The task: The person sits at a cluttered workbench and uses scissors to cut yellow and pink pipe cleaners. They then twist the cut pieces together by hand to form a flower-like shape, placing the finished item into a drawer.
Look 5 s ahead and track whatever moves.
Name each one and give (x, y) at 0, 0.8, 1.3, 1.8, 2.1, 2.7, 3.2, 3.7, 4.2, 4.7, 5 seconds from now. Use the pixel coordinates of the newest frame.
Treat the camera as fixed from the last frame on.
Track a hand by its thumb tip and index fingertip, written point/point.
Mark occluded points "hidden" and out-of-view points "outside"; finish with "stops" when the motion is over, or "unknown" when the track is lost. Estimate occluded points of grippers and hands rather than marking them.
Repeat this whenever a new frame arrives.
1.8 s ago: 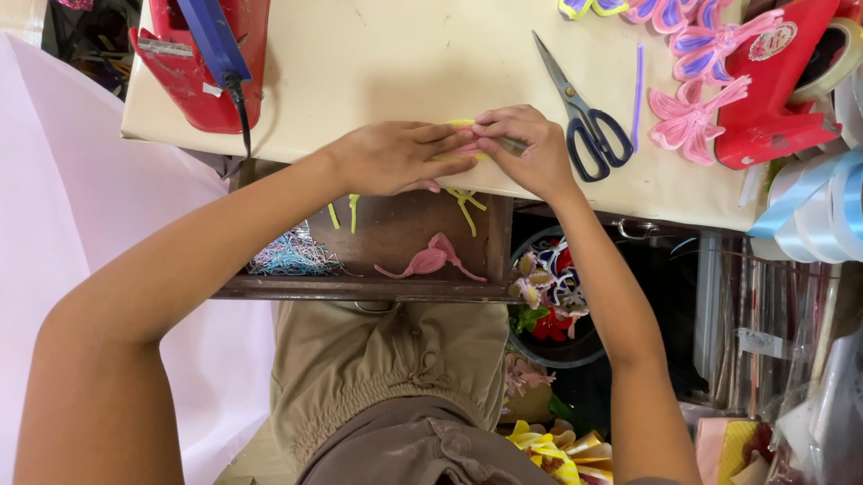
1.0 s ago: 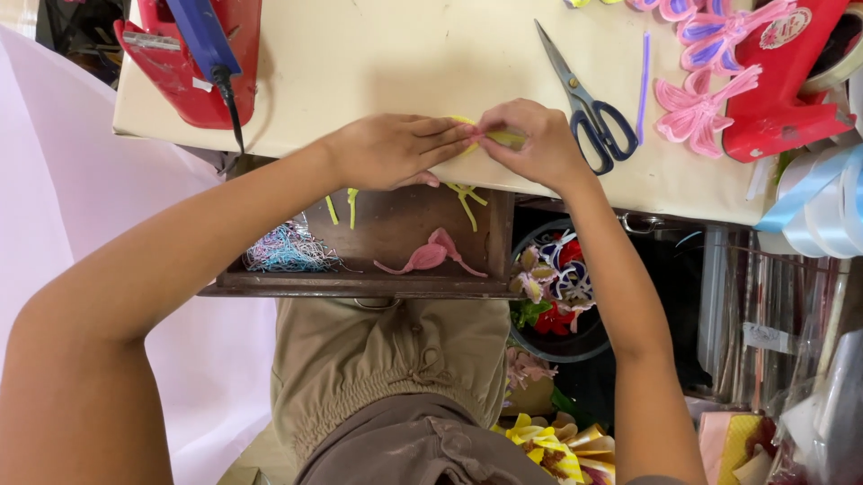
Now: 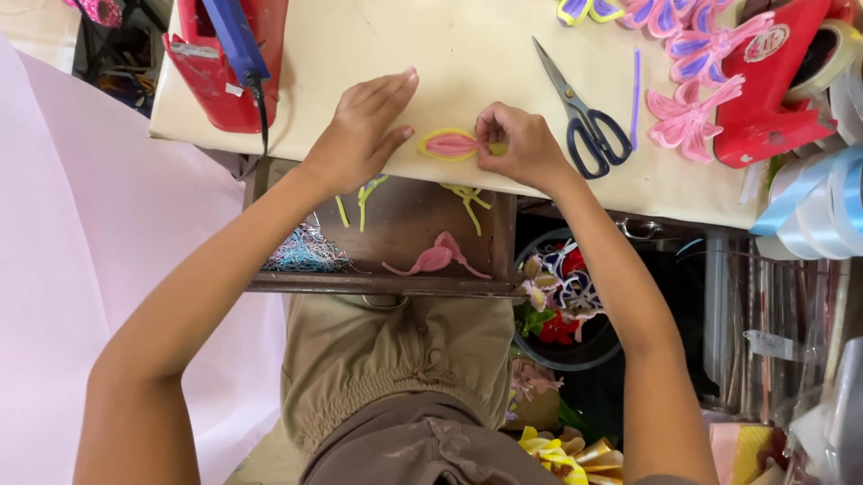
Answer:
pink and yellow pipe cleaner petal: (453, 144) (449, 170) (507, 178) (484, 156) (497, 151) (484, 97) (458, 191) (462, 213) (479, 212) (495, 212) (508, 207)
left hand: (413, 132)/(418, 80) (467, 158)/(464, 176) (485, 174)/(492, 196) (453, 138)/(453, 154) (473, 136)/(477, 162) (471, 105)/(473, 130) (493, 165)/(501, 188) (512, 195)/(513, 221) (488, 173)/(481, 197) (509, 198)/(485, 229) (490, 201)/(478, 221)
right hand: (474, 152)/(482, 141) (482, 177)/(499, 159) (523, 149)/(520, 152) (507, 137)/(496, 157) (491, 158)/(496, 150) (500, 158)/(492, 174) (512, 158)/(513, 170) (523, 192)/(519, 204) (525, 181)/(533, 171) (528, 195)/(528, 201) (513, 203)/(517, 200)

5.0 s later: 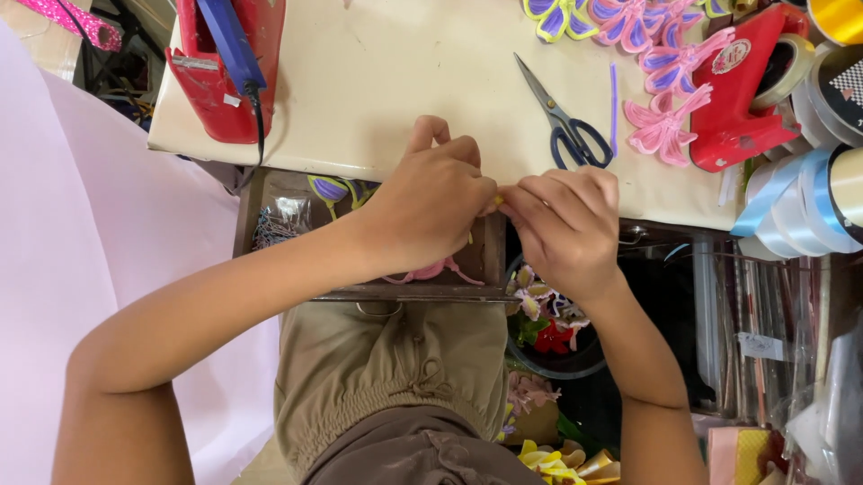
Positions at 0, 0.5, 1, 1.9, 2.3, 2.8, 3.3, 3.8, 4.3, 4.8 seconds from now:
pink and yellow pipe cleaner petal: (496, 201) (447, 169) (457, 229) (491, 184) (474, 177) (469, 183) (443, 182) (471, 203) (471, 210) (471, 199)
left hand: (479, 197)/(468, 217) (460, 209)/(463, 212) (441, 202)/(444, 201) (480, 212)/(484, 229) (466, 200)/(471, 214) (456, 208)/(451, 232) (449, 205)/(454, 220) (459, 216)/(471, 184) (462, 218)/(471, 201) (461, 206)/(469, 181)
right hand: (500, 194)/(504, 192) (477, 216)/(467, 205) (443, 232)/(444, 242) (493, 160)/(480, 158) (454, 171)/(452, 176) (454, 179)/(458, 192) (447, 174)/(440, 184) (466, 193)/(464, 204) (480, 204)/(474, 224) (479, 215)/(485, 191)

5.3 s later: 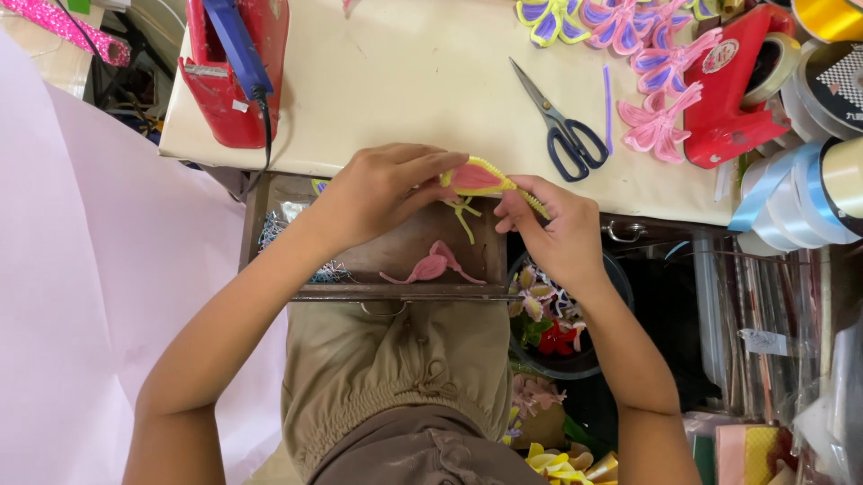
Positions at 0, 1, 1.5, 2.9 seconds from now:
pink and yellow pipe cleaner petal: (475, 178) (456, 210) (470, 210) (443, 214)
left hand: (452, 189)/(466, 160) (459, 175)/(465, 178) (480, 198)/(502, 184) (446, 187)/(458, 177)
right hand: (503, 192)/(492, 190) (477, 237)/(444, 241) (459, 227)/(448, 272) (444, 237)/(444, 268)

